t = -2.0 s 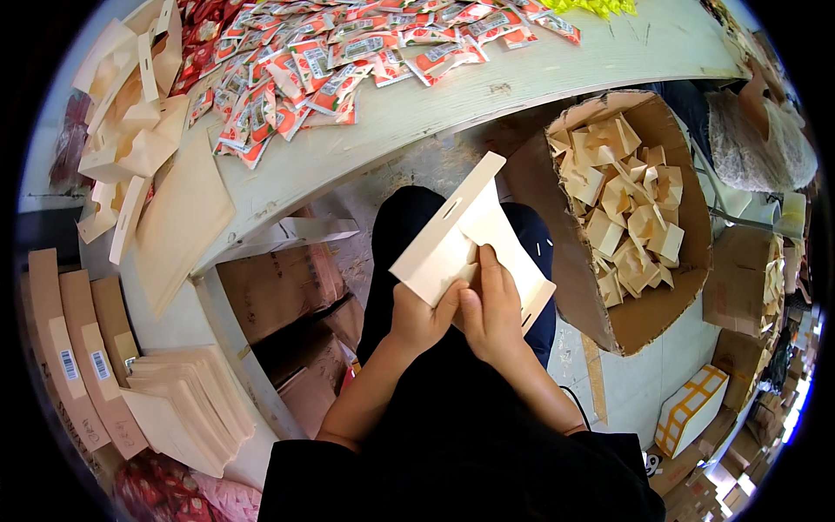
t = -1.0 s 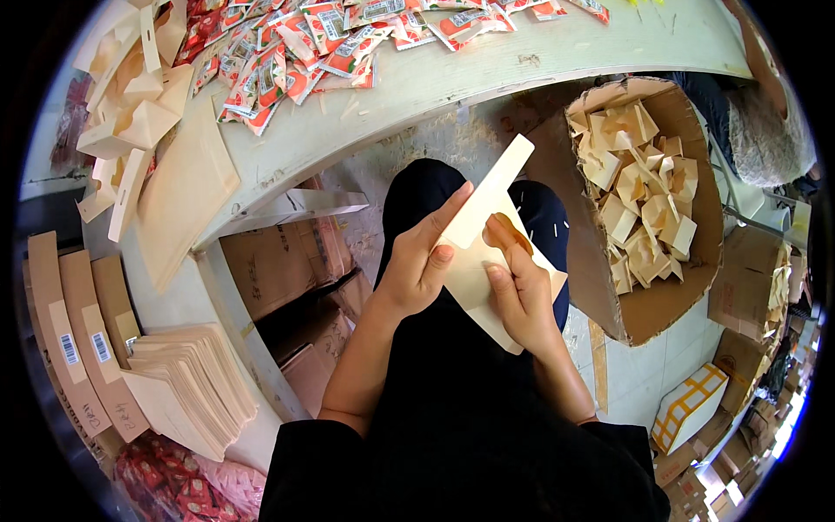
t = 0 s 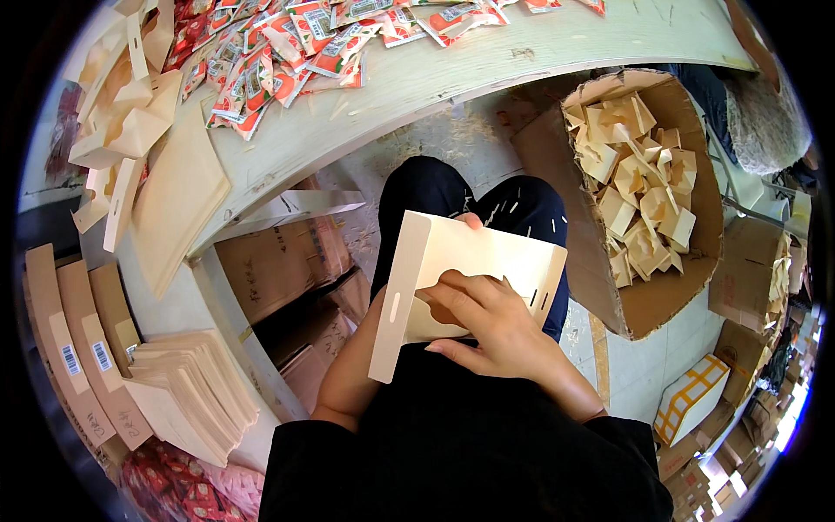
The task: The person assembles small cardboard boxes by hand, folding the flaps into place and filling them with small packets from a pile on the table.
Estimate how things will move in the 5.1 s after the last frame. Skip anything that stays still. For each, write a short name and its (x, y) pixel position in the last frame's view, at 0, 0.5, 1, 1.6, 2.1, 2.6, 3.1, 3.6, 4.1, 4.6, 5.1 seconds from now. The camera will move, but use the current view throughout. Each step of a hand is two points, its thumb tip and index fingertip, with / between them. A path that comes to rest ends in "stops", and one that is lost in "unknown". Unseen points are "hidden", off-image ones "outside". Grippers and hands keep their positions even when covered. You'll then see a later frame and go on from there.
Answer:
cream cardboard gift box: (459, 281) (464, 280) (447, 263) (441, 250) (439, 238) (174, 27) (184, 34) stops
cream cardboard gift box: (180, 198) (180, 198) (180, 198) (180, 198) (180, 198) (180, 198) (180, 198) (186, 203) (352, 249) (419, 105) (460, 99)
left hand: (412, 226)/(481, 219) (412, 276)/(453, 218) (433, 265)/(420, 204) (459, 278)/(414, 217) (443, 252)/(412, 190) (151, 127)/(192, 63) (230, 223)/(181, 214) (195, 253)/(176, 239) (356, 328)/(332, 326) (462, 274)/(346, 194) (399, 177)/(368, 128)
right hand: (439, 347)/(429, 291) (449, 342)/(433, 300) (522, 308)/(534, 254) (471, 276)/(485, 233) (484, 255)/(470, 230) (497, 280)/(496, 228) (493, 279)/(486, 263) (481, 287)/(474, 274) (499, 375)/(471, 285) (510, 254)/(571, 175) (462, 133)/(495, 102)

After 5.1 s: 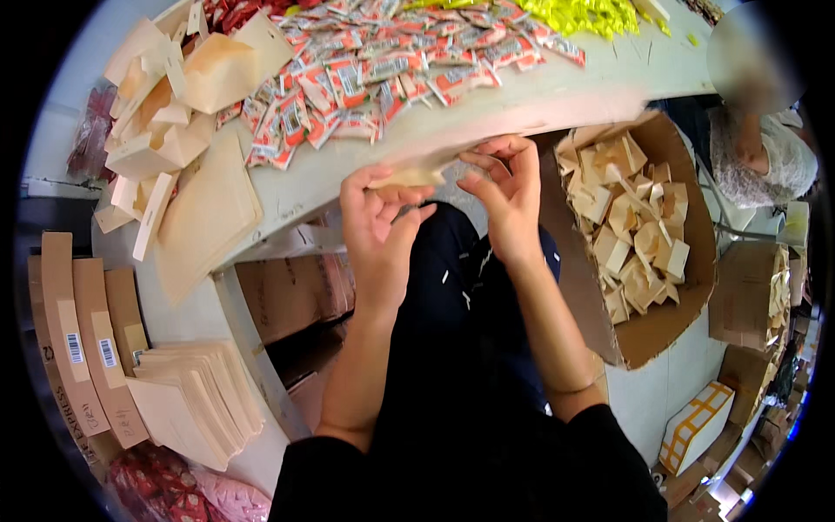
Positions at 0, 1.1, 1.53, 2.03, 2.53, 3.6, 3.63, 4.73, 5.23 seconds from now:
cream cardboard gift box: (463, 144) (504, 146) (423, 138) (408, 164) (395, 157) (478, 284) (484, 274) (476, 143) (476, 151)
left hand: (411, 208)/(387, 165) (478, 258)/(404, 187) (490, 269)/(484, 250) (479, 270)/(473, 242) (482, 276)/(479, 245) (366, 254)/(439, 241) (353, 260)/(428, 243) (461, 266)/(470, 267) (477, 268)/(475, 254)
right hand: (464, 172)/(491, 146) (613, 289)/(611, 192) (511, 270)/(509, 248) (502, 265)/(506, 235) (504, 257)/(508, 219) (598, 237)/(583, 260) (604, 234)/(588, 258) (539, 280)/(527, 286) (500, 266)/(520, 226)

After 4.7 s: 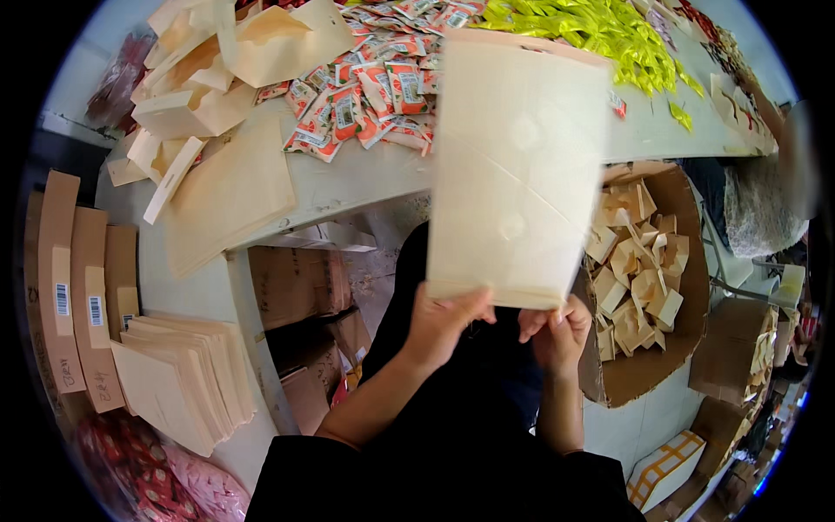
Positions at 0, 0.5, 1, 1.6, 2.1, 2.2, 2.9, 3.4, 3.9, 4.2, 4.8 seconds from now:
cream cardboard gift box: (514, 176) (512, 183) (506, 204) (467, 193) (487, 277) (492, 285) (526, 277) (536, 271) (511, 278) (499, 274) (475, 281)
left hand: (484, 291)/(492, 293) (496, 295)/(496, 281) (494, 300)/(490, 282) (487, 308)/(486, 275) (470, 296)/(476, 267) (471, 307)/(483, 275) (485, 293)/(490, 264) (502, 320)/(485, 319) (476, 287)/(483, 254) (466, 281)/(470, 251) (411, 289)/(452, 243)
right hand: (552, 313)/(539, 318) (518, 295)/(540, 260) (523, 296)/(551, 271) (539, 304)/(554, 263) (478, 326)/(551, 255) (471, 326)/(553, 257) (488, 336)/(508, 310) (519, 314)/(520, 285) (495, 310)/(496, 311) (493, 304)/(495, 310) (474, 315)/(479, 315)

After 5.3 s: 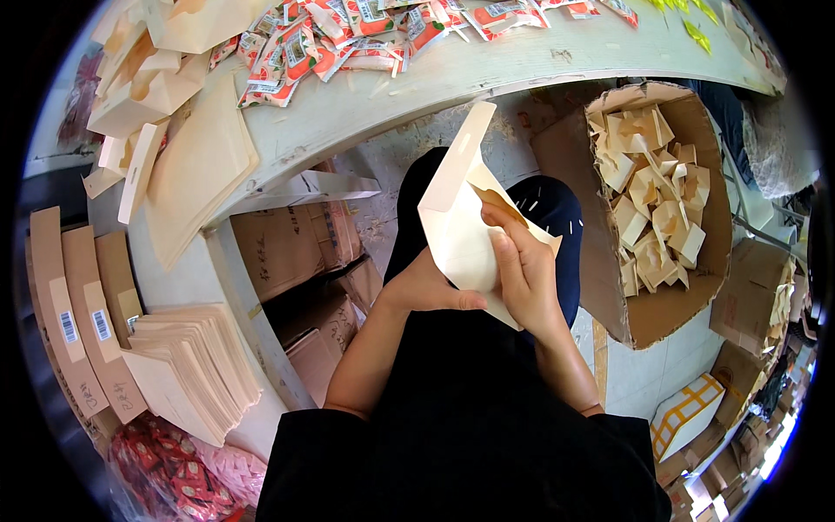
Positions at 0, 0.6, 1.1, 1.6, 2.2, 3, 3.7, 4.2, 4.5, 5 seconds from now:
cream cardboard gift box: (479, 224) (446, 259) (467, 268) (468, 257) (449, 242) (461, 217) (452, 211) (453, 211) (474, 233) (470, 233)
left hand: (485, 313)/(483, 222) (419, 195)/(476, 195) (422, 208)/(473, 210) (403, 293)/(437, 213) (446, 263)/(411, 192) (439, 217)/(408, 180) (394, 192)/(436, 171) (410, 214)/(421, 172) (437, 248)/(428, 165) (448, 222)/(427, 176)
right hand: (495, 236)/(485, 224) (435, 315)/(445, 294) (427, 329)/(418, 279) (441, 320)/(434, 280) (510, 296)/(543, 239) (502, 242)/(558, 193) (454, 257)/(506, 203) (470, 266)/(498, 217) (505, 274)/(545, 241) (536, 259)/(518, 227)

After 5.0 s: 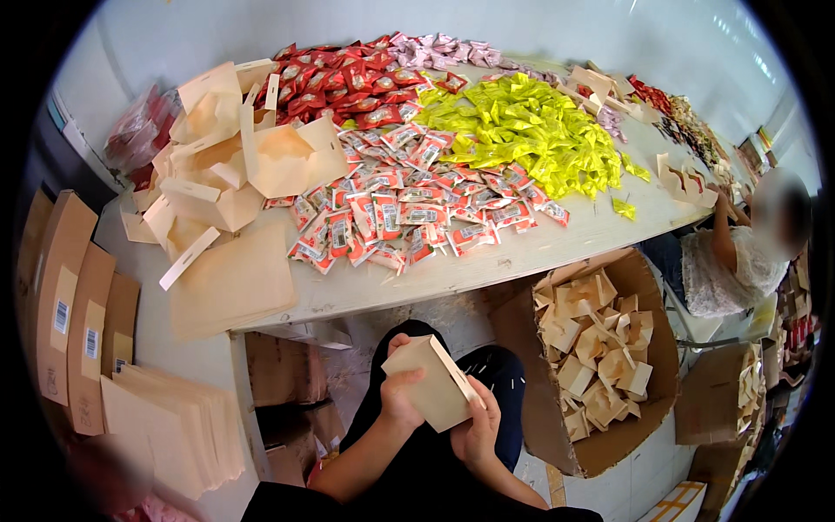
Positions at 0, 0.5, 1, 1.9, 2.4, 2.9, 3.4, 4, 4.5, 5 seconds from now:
cream cardboard gift box: (432, 381) (448, 387) (459, 401) (460, 394) (467, 392) (482, 396) (396, 292) (287, 236) (301, 182) (303, 165)
handful of small candy packets: hidden hidden hidden hidden hidden hidden hidden (370, 120) (441, 79) (437, 79)
left hand: (417, 372)/(406, 340) (438, 381)/(427, 353) (437, 371)/(441, 362) (420, 356)/(439, 365) (450, 394)/(428, 328) (443, 420)/(452, 365) (329, 273)/(352, 251) (254, 250)/(254, 251) (269, 181)/(268, 192) (274, 146)/(267, 179)
right hand: (478, 399)/(466, 379) (486, 395)/(480, 382) (487, 395)/(479, 385) (498, 392)/(495, 365) (503, 395)/(489, 382) (518, 416)/(515, 393) (478, 176)/(449, 161) (388, 144)/(370, 125) (430, 91)/(430, 81) (437, 88)/(438, 76)

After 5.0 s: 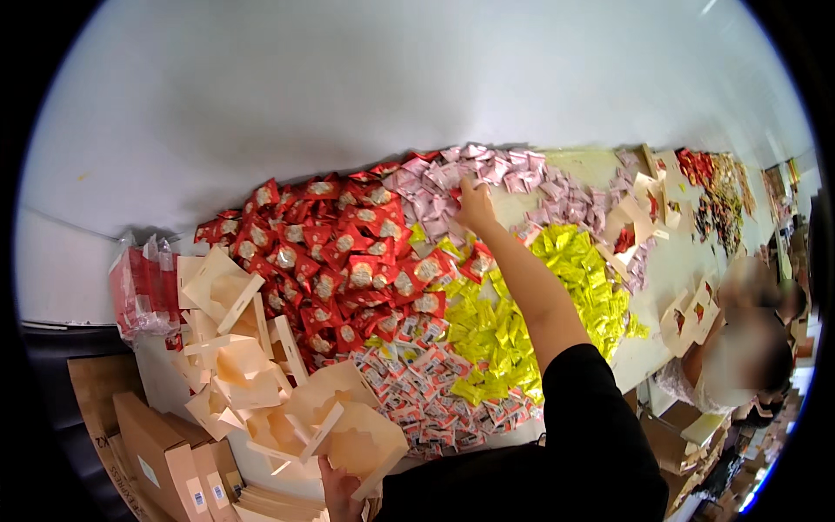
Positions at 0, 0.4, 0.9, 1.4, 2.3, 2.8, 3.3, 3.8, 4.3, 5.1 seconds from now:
cream cardboard gift box: (359, 446) (404, 441) (453, 437) (477, 427) (519, 427) (521, 435) (523, 437) (520, 441) (506, 423) (520, 426)
handful of small candy packets: (461, 193) (576, 319) (572, 324) (548, 296) (515, 435) (522, 451) (522, 432) (515, 442) (506, 420) (520, 427)
left hand: (345, 467)/(330, 439) (384, 465)/(371, 432) (438, 459)/(410, 432) (470, 449)/(430, 424) (506, 440)/(487, 410) (504, 437)/(489, 406) (506, 447)/(485, 414) (512, 447)/(490, 414) (495, 435)/(467, 412) (503, 440)/(486, 415)
right hand: (460, 209)/(462, 188) (577, 324)/(575, 291) (557, 337)/(568, 310) (546, 309)/(546, 282) (526, 435)/(515, 434) (528, 450)/(523, 445) (540, 439)/(538, 438) (531, 446)/(540, 441) (557, 426)/(567, 408) (526, 429)/(546, 379)

